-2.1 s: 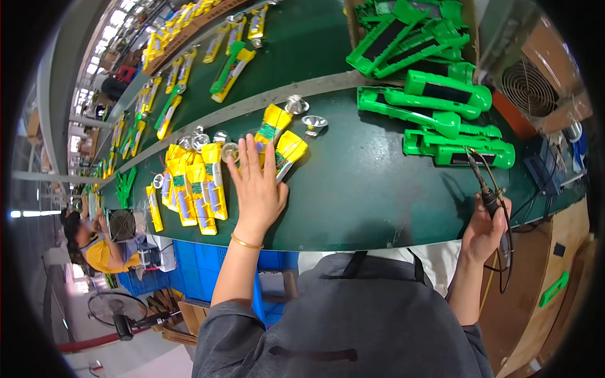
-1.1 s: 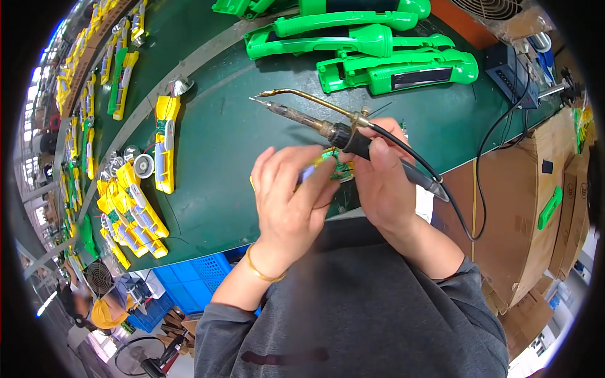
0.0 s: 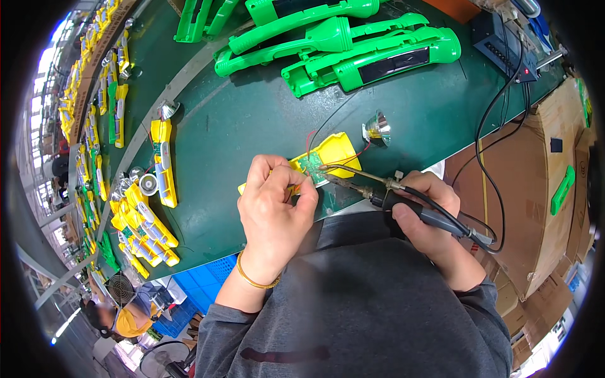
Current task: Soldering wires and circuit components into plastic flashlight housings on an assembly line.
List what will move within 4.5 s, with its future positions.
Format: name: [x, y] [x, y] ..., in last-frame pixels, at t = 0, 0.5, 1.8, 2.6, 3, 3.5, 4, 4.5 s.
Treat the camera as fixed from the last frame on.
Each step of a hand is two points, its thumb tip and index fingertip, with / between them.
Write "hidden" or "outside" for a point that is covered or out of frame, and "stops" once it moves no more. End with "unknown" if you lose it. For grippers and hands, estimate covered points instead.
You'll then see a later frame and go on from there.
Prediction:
soldering iron with solder feed tube: [389, 199] [383, 198] [323, 133] [410, 168] [403, 174] [396, 170] [421, 161] [499, 136]
yellow flashlight housing with circuit board: [306, 166] [307, 166] [308, 173] [319, 170] [320, 169] [321, 169] [327, 163] [321, 175]
green flashlight shell with solar panel: [395, 60] [395, 60] [395, 60] [395, 60] [395, 60] [395, 60] [395, 60] [407, 64]
left hand: [303, 181]/[298, 183] [305, 184]/[299, 185] [303, 197]/[307, 188] [306, 183]/[306, 179] [310, 183]/[308, 180] [310, 184]/[308, 181] [310, 180]/[308, 176] [354, 85]/[347, 65]
right hand: [393, 209]/[400, 193] [389, 209]/[396, 196] [340, 132]/[330, 125] [425, 173]/[429, 159] [411, 180]/[418, 165] [405, 174]/[412, 164] [433, 159]/[436, 152] [522, 141]/[505, 134]

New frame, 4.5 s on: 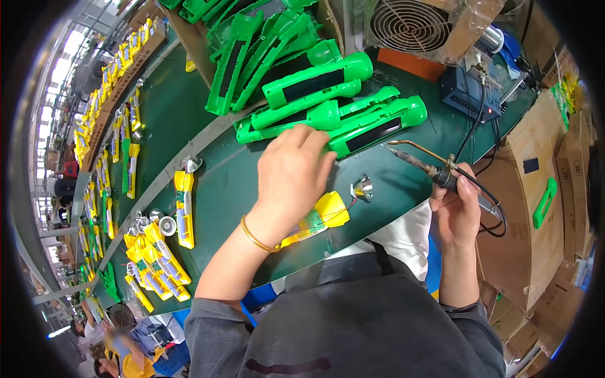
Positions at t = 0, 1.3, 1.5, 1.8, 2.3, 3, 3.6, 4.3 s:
soldering iron with solder feed tube: [446, 179] [439, 162] [425, 162] [342, 161] [342, 181] [343, 205] [341, 210] [351, 201]
yellow flashlight housing with circuit board: [304, 224] [304, 224] [304, 224] [309, 221] [303, 237] [326, 252] stops
green flashlight shell with solar panel: [374, 130] [301, 193] [270, 210] [270, 210] [298, 202] [329, 214] stops
left hand: [328, 158]/[323, 144] [304, 191]/[307, 175] [336, 191]/[335, 184] [274, 218]/[269, 219] [264, 224]/[261, 220] [275, 231]/[277, 231] [279, 226]/[279, 226] [284, 221]/[284, 223]
right hand: [466, 178]/[452, 175] [459, 167]/[442, 155] [443, 164]/[425, 153] [353, 155]/[348, 153] [355, 173]/[348, 176] [352, 202]/[352, 196] [345, 213]/[350, 205] [355, 200]/[358, 193]

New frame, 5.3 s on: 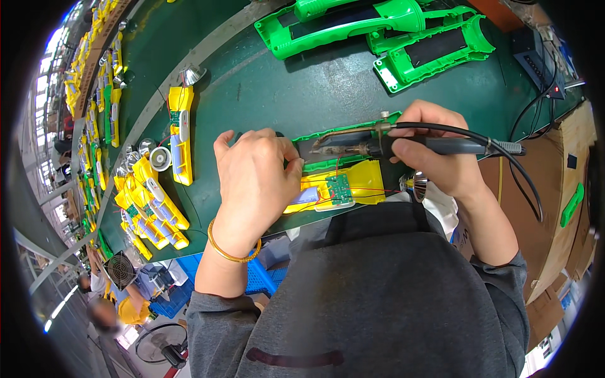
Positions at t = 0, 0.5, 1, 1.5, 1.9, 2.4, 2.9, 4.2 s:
soldering iron with solder feed tube: [388, 146] [375, 152] [386, 146] [385, 148] [433, 125] [457, 123] [440, 122] [462, 122]
right hand: [393, 147]/[398, 137] [380, 157]/[387, 146] [396, 149]/[399, 139] [392, 151]/[397, 142] [446, 126]/[441, 117] [478, 124]/[465, 118] [464, 122]/[446, 114] [470, 122]/[471, 114]

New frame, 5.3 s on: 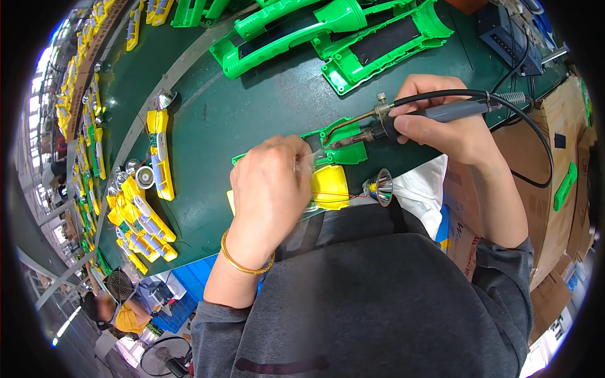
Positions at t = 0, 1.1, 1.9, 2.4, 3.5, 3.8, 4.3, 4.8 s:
soldering iron with solder feed tube: [388, 127] [430, 99] [417, 91] [409, 90] [428, 107] [428, 108] [369, 154] [347, 125]
yellow flashlight housing with circuit board: [320, 189] [320, 189] [320, 189] [299, 179] [122, 113] stops
yellow flashlight housing with circuit board: [159, 154] [159, 154] [159, 154] [159, 154] [159, 154] [183, 137] [323, 158] [325, 157]
green flashlight shell with solar panel: [308, 150] [308, 150] [320, 139] [302, 146] [111, 109] stops
left hand: [302, 157]/[298, 160] [305, 153]/[303, 152] [315, 144]/[313, 145] [280, 167]/[274, 141] [158, 114]/[127, 104] [190, 153]/[169, 134] [306, 186]/[301, 149] [328, 173]/[330, 158]
right hand: [398, 125]/[400, 116] [448, 88]/[436, 86] [440, 92]/[422, 89] [432, 92]/[418, 88] [444, 108]/[435, 107] [444, 111]/[431, 104] [387, 158]/[375, 146] [371, 124]/[357, 119]

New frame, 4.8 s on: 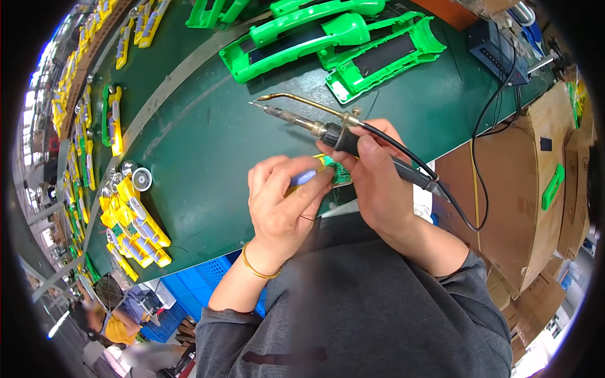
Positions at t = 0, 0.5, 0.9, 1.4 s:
soldering iron with solder feed tube: [342, 139] [361, 139] [428, 186] [413, 206]
yellow flashlight housing with circuit board: [320, 171] [337, 169] [340, 164] [345, 163]
left hand: [322, 188]/[325, 172] [330, 184]/[332, 174] [328, 183]/[329, 178] [329, 177]/[330, 174]
right hand: [367, 139]/[353, 133] [377, 148]/[367, 136] [446, 194]/[436, 181] [413, 217]/[426, 200]

